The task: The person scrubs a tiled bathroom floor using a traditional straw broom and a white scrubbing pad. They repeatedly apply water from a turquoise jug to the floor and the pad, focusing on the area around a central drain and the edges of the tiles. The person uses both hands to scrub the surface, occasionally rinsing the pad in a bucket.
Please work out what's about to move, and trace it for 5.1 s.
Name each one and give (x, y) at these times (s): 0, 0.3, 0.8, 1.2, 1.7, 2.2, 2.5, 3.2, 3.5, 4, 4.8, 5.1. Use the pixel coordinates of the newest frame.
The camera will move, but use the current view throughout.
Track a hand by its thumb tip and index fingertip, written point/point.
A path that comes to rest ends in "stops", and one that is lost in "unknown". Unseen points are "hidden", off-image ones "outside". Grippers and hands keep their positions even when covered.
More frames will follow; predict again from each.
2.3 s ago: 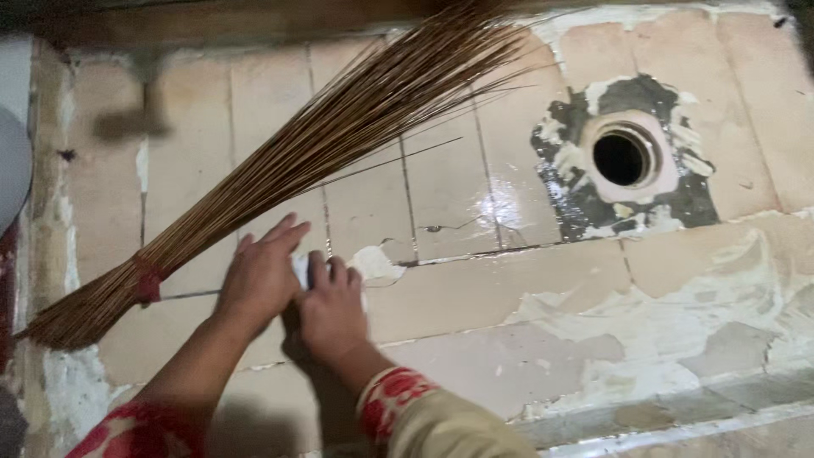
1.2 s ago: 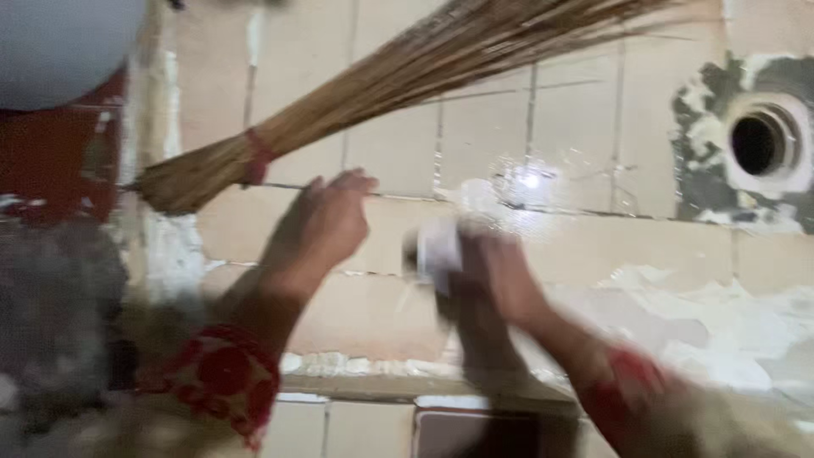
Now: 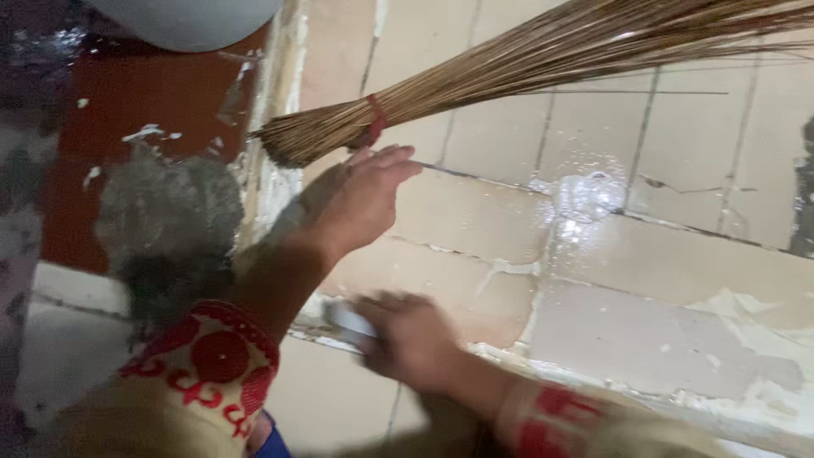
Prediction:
white oval scrub brush: (360, 326) (355, 333) (298, 235) (109, 12) outside outside hidden hidden hidden outside (406, 440) (408, 429)
left hand: (386, 184)/(418, 167) (336, 166)/(375, 149) outside unknown
right hand: (366, 353)/(356, 303) (358, 370)/(349, 308) (330, 199)/(315, 199) outside outside unknown

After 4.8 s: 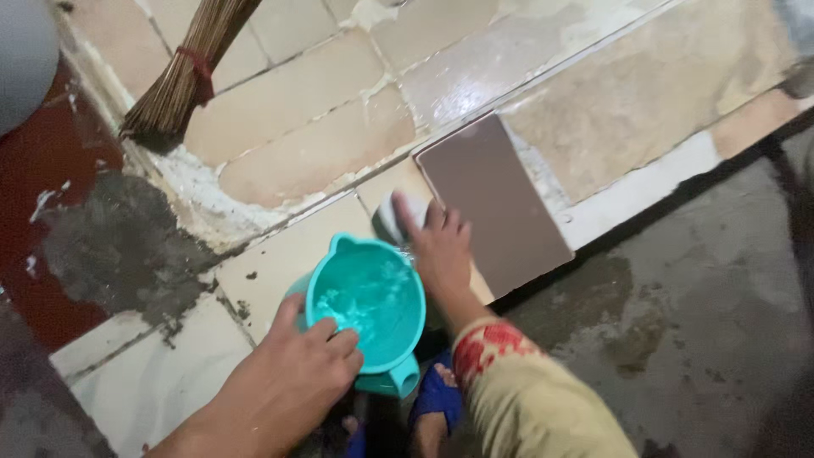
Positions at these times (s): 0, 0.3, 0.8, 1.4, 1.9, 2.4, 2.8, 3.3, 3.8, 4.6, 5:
white oval scrub brush: (410, 218) (405, 209) (357, 223) (377, 243) (390, 243) (425, 312) (383, 232) (432, 179) (458, 138) (508, 280) (438, 150)
turquoise plastic jug: (362, 309) (331, 306) (183, 327) (153, 292) stops
left hand: (331, 379)/(340, 371) (340, 358)/(337, 360) (124, 438)/(154, 403) (305, 351)/(313, 295) (352, 346)/(308, 234) (344, 365)/(313, 250) (347, 357)/(308, 243) (420, 279)/(383, 185) (429, 279)/(370, 178) (421, 308)/(368, 204) (411, 304)/(366, 200)
right hand: (399, 246)/(395, 194) (393, 241)/(390, 185) (337, 255)/(348, 197) (360, 275)/(361, 217) (365, 271)/(369, 223) (409, 326)/(396, 270) (371, 266)/(368, 215) (419, 221)/(419, 172) (429, 171)/(438, 123) (473, 289)/(482, 242) (408, 180)/(413, 134)

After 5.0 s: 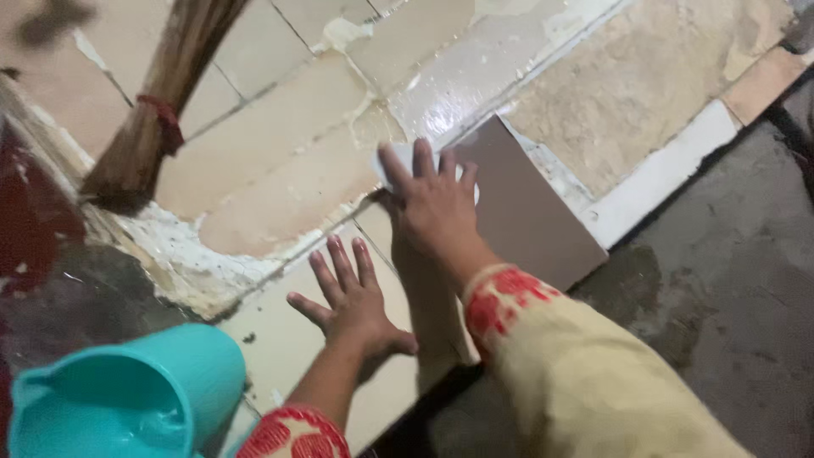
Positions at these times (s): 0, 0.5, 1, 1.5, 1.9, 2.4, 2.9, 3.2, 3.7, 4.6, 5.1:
white oval scrub brush: (420, 170) (386, 206) (581, 158) (563, 163) (607, 219) (579, 194) (551, 144) (601, 205) (639, 233) (641, 196) (753, 119)
left hand: (414, 349)/(349, 237) (416, 335)/(355, 241) (502, 316)/(461, 203) (520, 293)/(481, 189) (529, 301)/(491, 191) (533, 300)/(495, 190) (532, 305)/(497, 197) (534, 306)/(494, 194) (550, 315)/(506, 203) (552, 308)/(502, 204) (536, 319)/(495, 215)
right hand: (392, 209)/(389, 157) (368, 244)/(363, 190) (550, 194)/(561, 140) (535, 186)/(549, 141) (574, 239)/(580, 187) (560, 221)/(573, 172) (527, 174)/(542, 125) (563, 218)/(579, 174) (603, 248)/(618, 199) (613, 226)/(627, 197) (710, 131)/(756, 104)

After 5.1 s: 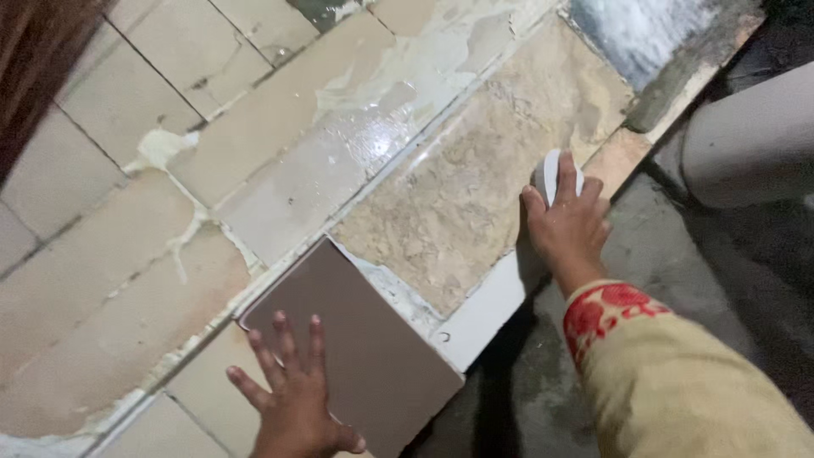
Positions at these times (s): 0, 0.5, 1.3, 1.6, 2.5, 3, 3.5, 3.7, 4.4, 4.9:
white oval scrub brush: (558, 182) (355, 207) (416, 315) (322, 221) (175, 280) (100, 279) (98, 364) outside outside outside
left hand: (361, 446)/(310, 318) (376, 415)/(335, 299) (338, 438)/(293, 313) (324, 430)/(285, 310) (301, 389)/(243, 298) (154, 447)/(166, 394) outside outside outside outside
right hand: (522, 198)/(561, 165) (336, 243)/(331, 187) (388, 335)/(389, 282) (302, 256)/(297, 201) (188, 289)/(187, 239) (75, 315)/(82, 254) (54, 406)/(76, 341) outside outside outside

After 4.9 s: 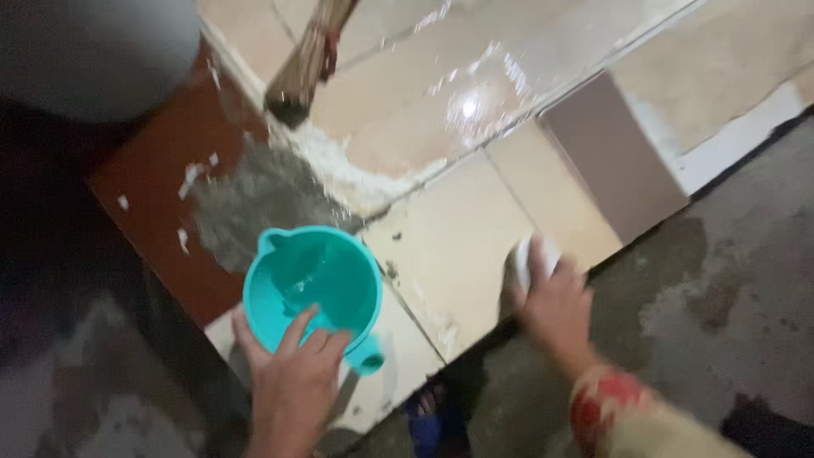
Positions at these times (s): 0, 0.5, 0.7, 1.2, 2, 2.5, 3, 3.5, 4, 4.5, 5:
white oval scrub brush: (538, 265) (393, 318) (388, 305) (407, 265) (430, 281) (406, 265) (413, 242) (411, 269) (404, 292) (425, 308) (290, 297)
turquoise plastic jug: (313, 295) (234, 256) (212, 248) (254, 244) (303, 245) (303, 245) (303, 245) (303, 245) (303, 245) (281, 251) (196, 356)
left hand: (328, 365)/(344, 338) (235, 336)/(249, 314) (203, 326)/(216, 306) (298, 320)/(307, 285) (341, 332)/(345, 250) (347, 329)/(354, 248) (363, 343)/(375, 263) (361, 301)/(384, 277) (326, 302)/(329, 261) (262, 288)/(281, 279) (199, 347)/(234, 355)
right hand: (508, 284)/(533, 237) (381, 339)/(389, 298) (376, 323)/(378, 276) (392, 276)/(411, 252) (415, 298)/(422, 268) (396, 278)/(404, 250) (396, 262)/(408, 232) (391, 287)/(407, 259) (384, 311)/(400, 281) (400, 316)/(426, 295) (278, 313)/(280, 278)

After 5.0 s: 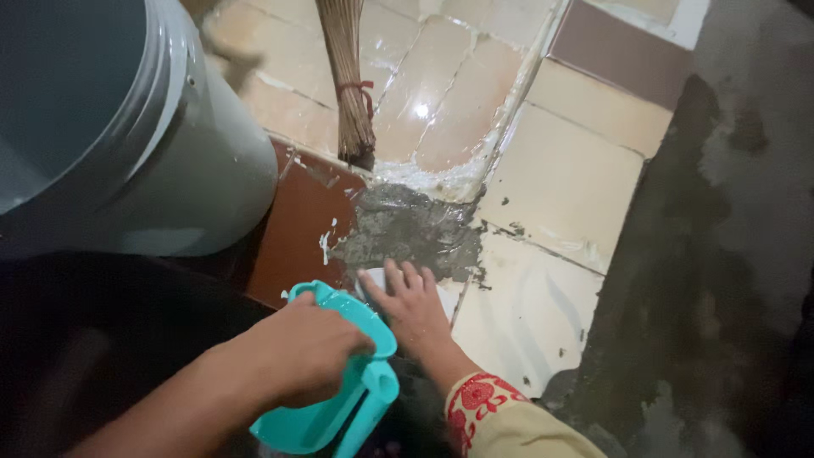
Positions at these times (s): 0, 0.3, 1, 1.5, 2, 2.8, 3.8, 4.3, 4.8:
white oval scrub brush: (384, 286) (358, 275) (462, 250) (515, 371) (573, 208) (549, 231) (584, 154) (583, 186) (495, 138)
turquoise plastic jug: (328, 375) (313, 333) (335, 228) (369, 172) stops
left hand: (325, 364)/(365, 362) (309, 351)/(323, 352) (312, 299)/(344, 275) (479, 322)/(484, 260) (489, 277)/(471, 189) (502, 247)/(475, 169) (488, 256)/(460, 168) (486, 258)/(470, 173) (481, 269)/(471, 180)
right hand: (378, 309)/(365, 269) (333, 292)/(314, 257) (461, 271)/(452, 237) (491, 369)/(486, 329) (537, 221)/(557, 190) (516, 239)/(524, 199) (570, 177)/(577, 157) (554, 206)/(562, 168) (495, 173)/(494, 125)

